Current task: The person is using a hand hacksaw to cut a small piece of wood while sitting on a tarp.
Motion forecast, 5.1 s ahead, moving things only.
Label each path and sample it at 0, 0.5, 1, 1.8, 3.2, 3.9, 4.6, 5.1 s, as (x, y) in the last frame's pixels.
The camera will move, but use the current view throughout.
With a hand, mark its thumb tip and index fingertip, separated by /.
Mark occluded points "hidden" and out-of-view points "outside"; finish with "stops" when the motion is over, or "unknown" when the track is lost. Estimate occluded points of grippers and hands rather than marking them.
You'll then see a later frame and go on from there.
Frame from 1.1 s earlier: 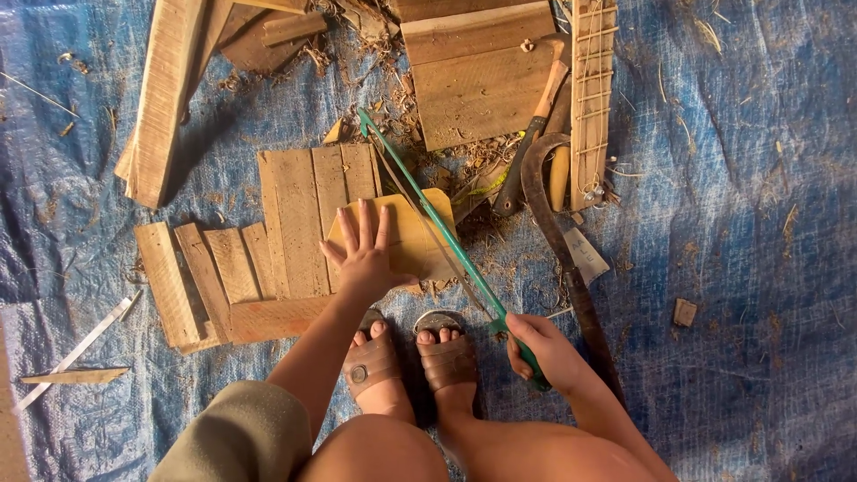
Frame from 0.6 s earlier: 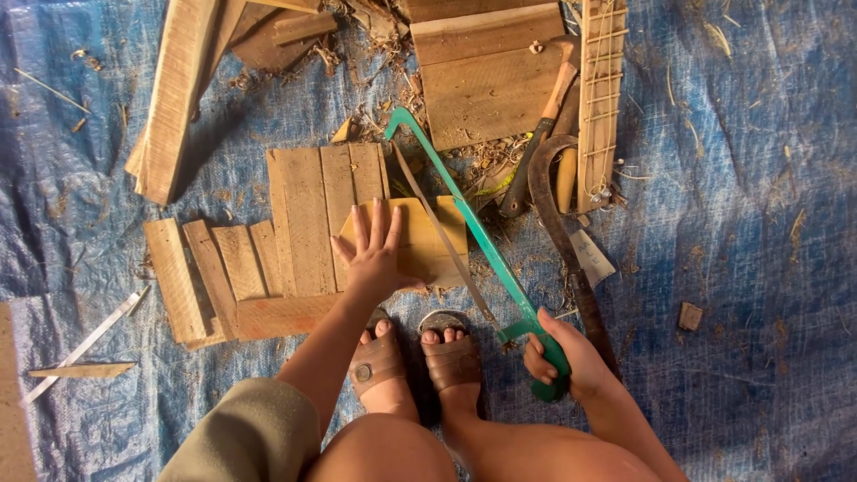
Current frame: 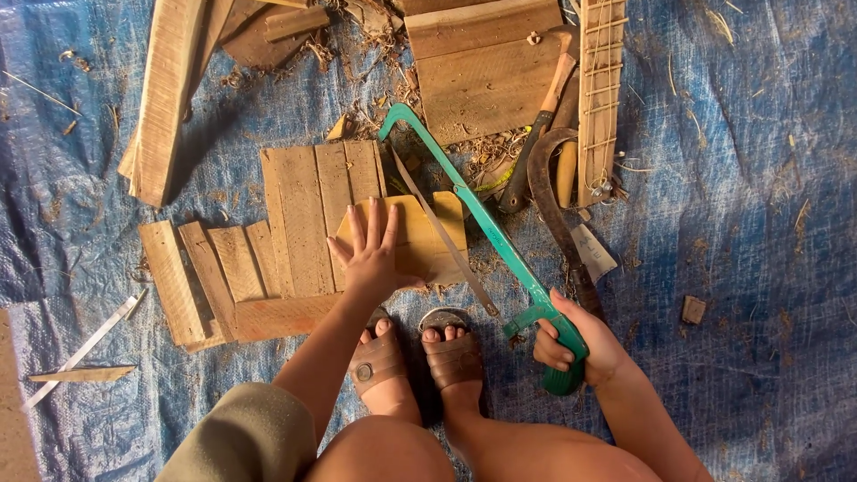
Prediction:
green hacksaw: (493, 236) (460, 242) (450, 237) (475, 235) (449, 227) (453, 228) (456, 237) (465, 245)
right hand: (559, 289)/(557, 332) (521, 328)/(521, 357) (511, 311)/(509, 349) (544, 299)/(540, 337) (516, 300)/(512, 333) (515, 301)/(509, 334) (522, 307)/(519, 343) (527, 325)/(531, 359)

